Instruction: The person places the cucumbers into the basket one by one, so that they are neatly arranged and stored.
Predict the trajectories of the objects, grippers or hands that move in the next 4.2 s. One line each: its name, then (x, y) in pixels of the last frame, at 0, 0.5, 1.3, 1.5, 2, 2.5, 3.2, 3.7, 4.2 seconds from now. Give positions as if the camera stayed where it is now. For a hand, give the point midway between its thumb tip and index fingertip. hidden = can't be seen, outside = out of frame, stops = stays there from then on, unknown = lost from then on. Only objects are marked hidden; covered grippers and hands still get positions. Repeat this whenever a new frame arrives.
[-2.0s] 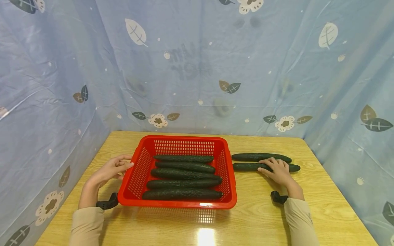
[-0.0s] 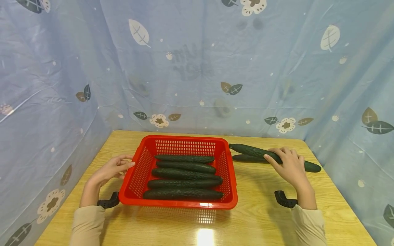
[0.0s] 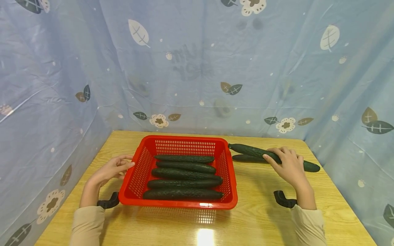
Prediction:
large dark green cucumber: (275, 156) (259, 154) (230, 142) (222, 143) (202, 144) (189, 147) (188, 155) (187, 159) (186, 159)
right hand: (268, 154) (253, 151) (224, 140) (216, 141) (196, 142) (183, 145) (181, 153) (184, 158) (184, 158)

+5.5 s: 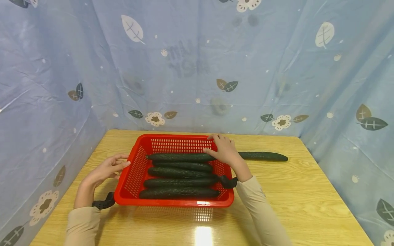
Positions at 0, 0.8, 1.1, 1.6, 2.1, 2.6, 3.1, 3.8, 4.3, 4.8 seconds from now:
slender dark green cucumber: (258, 156) (258, 156) (258, 156) (258, 156) (258, 156) (259, 155) (259, 155) (261, 148) (257, 141) (248, 137)
right hand: (207, 145) (235, 147) (244, 150) (254, 153) (256, 156) (255, 156) (255, 154) (256, 145) (253, 138) (243, 135)

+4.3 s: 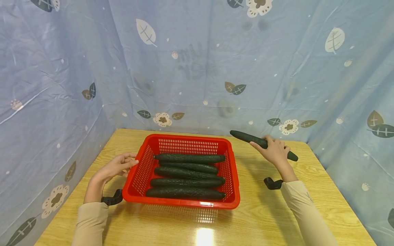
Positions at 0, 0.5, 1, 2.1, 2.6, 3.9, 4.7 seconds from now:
slender dark green cucumber: (264, 143) (256, 140) (242, 137) (208, 142) (196, 148) (190, 164) (191, 166)
right hand: (260, 141) (250, 138) (236, 135) (202, 139) (190, 146) (185, 158) (188, 164)

